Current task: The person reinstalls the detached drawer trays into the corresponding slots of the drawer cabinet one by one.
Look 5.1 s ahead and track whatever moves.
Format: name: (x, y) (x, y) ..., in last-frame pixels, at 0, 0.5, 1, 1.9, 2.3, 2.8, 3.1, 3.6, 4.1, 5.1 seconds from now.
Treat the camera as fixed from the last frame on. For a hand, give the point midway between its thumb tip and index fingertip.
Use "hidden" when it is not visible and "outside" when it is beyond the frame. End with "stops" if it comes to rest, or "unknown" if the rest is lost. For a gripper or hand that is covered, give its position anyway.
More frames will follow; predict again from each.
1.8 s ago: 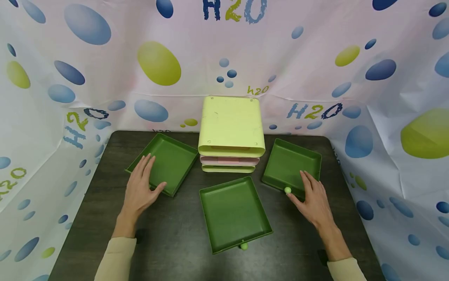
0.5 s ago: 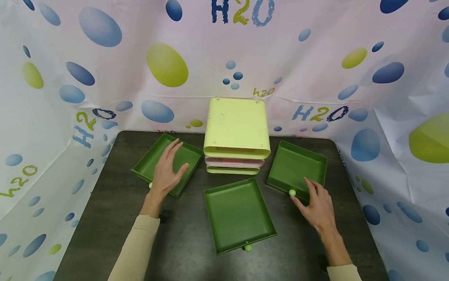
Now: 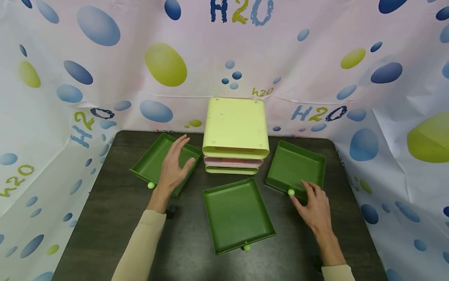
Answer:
left hand: (190, 148) (197, 146) (198, 144) (206, 139) (208, 137) (209, 135) (210, 135) (209, 136) (215, 134) (214, 132)
right hand: (298, 190) (302, 193) (301, 193) (308, 192) (309, 192) (309, 192) (309, 192) (310, 193) (308, 193) (314, 196)

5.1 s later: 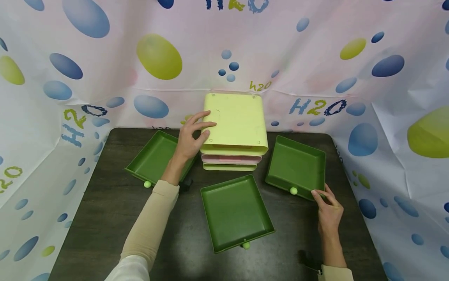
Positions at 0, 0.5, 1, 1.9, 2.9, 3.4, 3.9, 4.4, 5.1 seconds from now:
green drawer tray with round knob: (296, 167) (295, 171) (294, 174) (296, 182) (299, 186) (301, 189) (300, 192) (296, 194) (280, 192)
right hand: (314, 191) (316, 197) (316, 202) (320, 212) (326, 221) (330, 226) (331, 230) (329, 231) (311, 231)

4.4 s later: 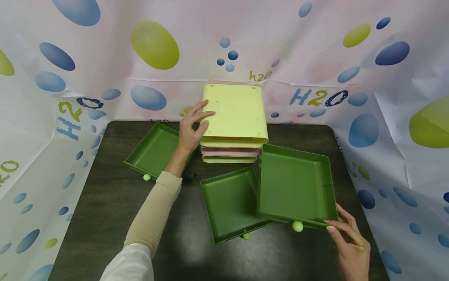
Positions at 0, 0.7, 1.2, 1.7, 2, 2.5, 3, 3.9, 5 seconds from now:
green drawer tray with round knob: (296, 187) (280, 185) (269, 186) (259, 184) (254, 184) (241, 185) (238, 183) (236, 177) (236, 172)
right hand: (328, 223) (310, 224) (300, 222) (290, 220) (284, 219) (274, 217) (270, 215) (266, 211) (263, 203)

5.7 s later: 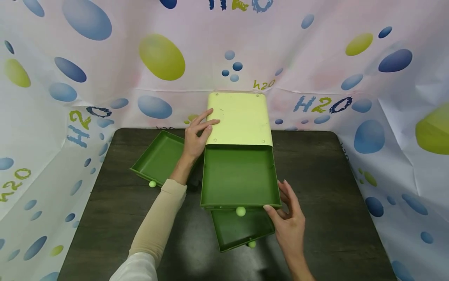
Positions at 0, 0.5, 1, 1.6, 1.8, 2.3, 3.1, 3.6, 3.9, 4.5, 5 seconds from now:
green drawer tray with round knob: (240, 174) (238, 171) (238, 167) (237, 161) (237, 160) (239, 154) stops
right hand: (274, 194) (273, 191) (271, 186) (270, 179) (271, 179) (271, 170) (271, 162) (269, 153) (268, 151) (268, 148) (266, 144)

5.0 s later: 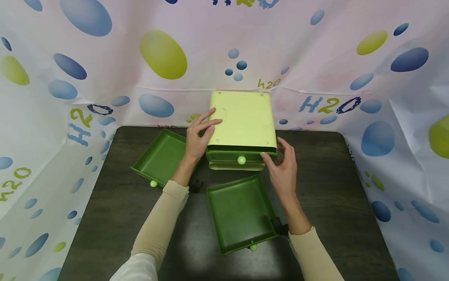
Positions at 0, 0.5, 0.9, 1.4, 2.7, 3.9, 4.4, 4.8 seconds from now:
right hand: (270, 146) (269, 143) (269, 142) (269, 140) (271, 159) (270, 171) (270, 174) (268, 182)

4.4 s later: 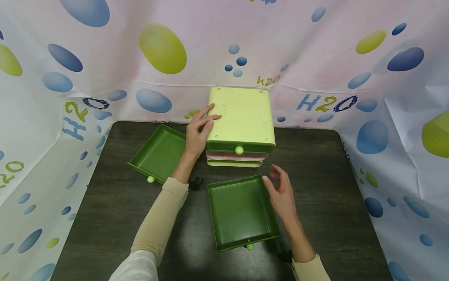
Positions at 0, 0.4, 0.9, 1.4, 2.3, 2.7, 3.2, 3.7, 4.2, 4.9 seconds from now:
right hand: (268, 171) (266, 179) (265, 185) (266, 193) (264, 203) (264, 214) (264, 221) (262, 226) (261, 230) (260, 232)

